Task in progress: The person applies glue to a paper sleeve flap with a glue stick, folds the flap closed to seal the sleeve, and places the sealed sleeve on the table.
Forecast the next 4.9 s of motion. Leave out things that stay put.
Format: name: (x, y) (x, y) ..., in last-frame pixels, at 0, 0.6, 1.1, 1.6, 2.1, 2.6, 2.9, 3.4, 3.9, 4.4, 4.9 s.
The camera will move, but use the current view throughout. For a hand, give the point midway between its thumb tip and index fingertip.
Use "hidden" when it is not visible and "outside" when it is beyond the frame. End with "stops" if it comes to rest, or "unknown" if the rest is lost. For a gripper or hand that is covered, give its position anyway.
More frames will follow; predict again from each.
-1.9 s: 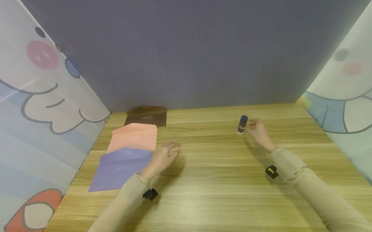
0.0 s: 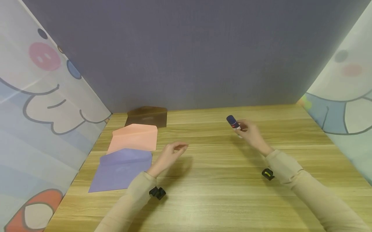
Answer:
blue and white glue stick: (236, 128) (226, 135) (219, 144) (217, 148) (217, 150) (217, 151) (216, 152) (216, 152) (222, 147) (231, 145) (234, 144)
dark blue glue stick cap: (231, 120) (215, 132) (206, 143) (204, 147) (204, 149) (204, 150) (203, 151) (203, 151) (193, 146) (183, 147) (175, 146)
left hand: (187, 147) (195, 144) (202, 145) (206, 150) (206, 153) (206, 154) (205, 155) (205, 155) (195, 150) (183, 149) (177, 148)
right hand: (237, 126) (225, 137) (217, 147) (215, 150) (214, 152) (215, 153) (215, 154) (215, 153) (224, 149) (234, 147) (236, 146)

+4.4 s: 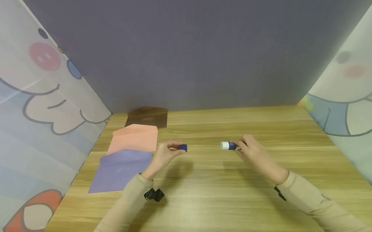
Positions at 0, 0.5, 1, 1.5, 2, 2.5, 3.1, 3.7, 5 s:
blue and white glue stick: (232, 146) (235, 145) (236, 145) (236, 145) (235, 147) (234, 148) (232, 148) (226, 145) (218, 146)
dark blue glue stick cap: (183, 148) (176, 147) (169, 146) (167, 147) stops
left hand: (183, 150) (177, 149) (169, 148) (167, 150) (166, 151) (167, 151) (172, 146) (190, 144) (210, 156)
right hand: (236, 148) (237, 147) (235, 148) (236, 147) (236, 147) (234, 147) (233, 148) (228, 146) (217, 146)

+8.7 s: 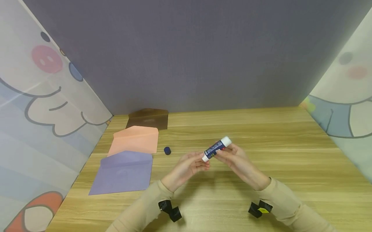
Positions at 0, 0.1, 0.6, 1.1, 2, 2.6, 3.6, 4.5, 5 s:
blue and white glue stick: (217, 149) (217, 149) (217, 148) (217, 149) (220, 150) (230, 151) (236, 149) stops
left hand: (206, 159) (206, 158) (207, 160) (208, 162) (209, 165) (187, 166) (132, 157) (117, 159) (115, 161)
right hand: (218, 150) (217, 150) (218, 150) (218, 149) (221, 150) (231, 152) (236, 153) stops

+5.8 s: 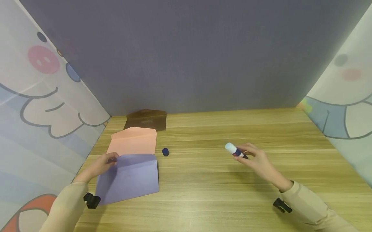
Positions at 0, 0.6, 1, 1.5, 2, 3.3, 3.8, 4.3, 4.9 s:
blue and white glue stick: (237, 151) (239, 150) (244, 148) (251, 146) (252, 146) (248, 147) (248, 147) (246, 147) (244, 148)
purple paper envelope: (128, 177) (150, 172) (174, 164) (196, 157) (211, 155) stops
left hand: (114, 165) (133, 157) (157, 149) (183, 141) (199, 139) (199, 137) (197, 154) (193, 166) (193, 164)
right hand: (237, 155) (240, 153) (245, 152) (253, 150) (254, 150) (251, 150) (250, 150) (248, 151) (246, 151)

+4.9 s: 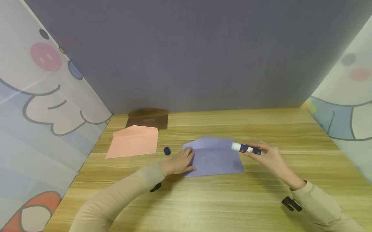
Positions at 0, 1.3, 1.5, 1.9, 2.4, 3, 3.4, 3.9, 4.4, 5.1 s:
blue and white glue stick: (246, 149) (212, 145) (209, 146) (205, 147) (206, 147) (215, 146) (220, 146) (214, 146) (204, 148) (208, 149)
right hand: (248, 151) (209, 147) (206, 147) (201, 150) (203, 151) (212, 150) (218, 149) (213, 151) (202, 151) (206, 153)

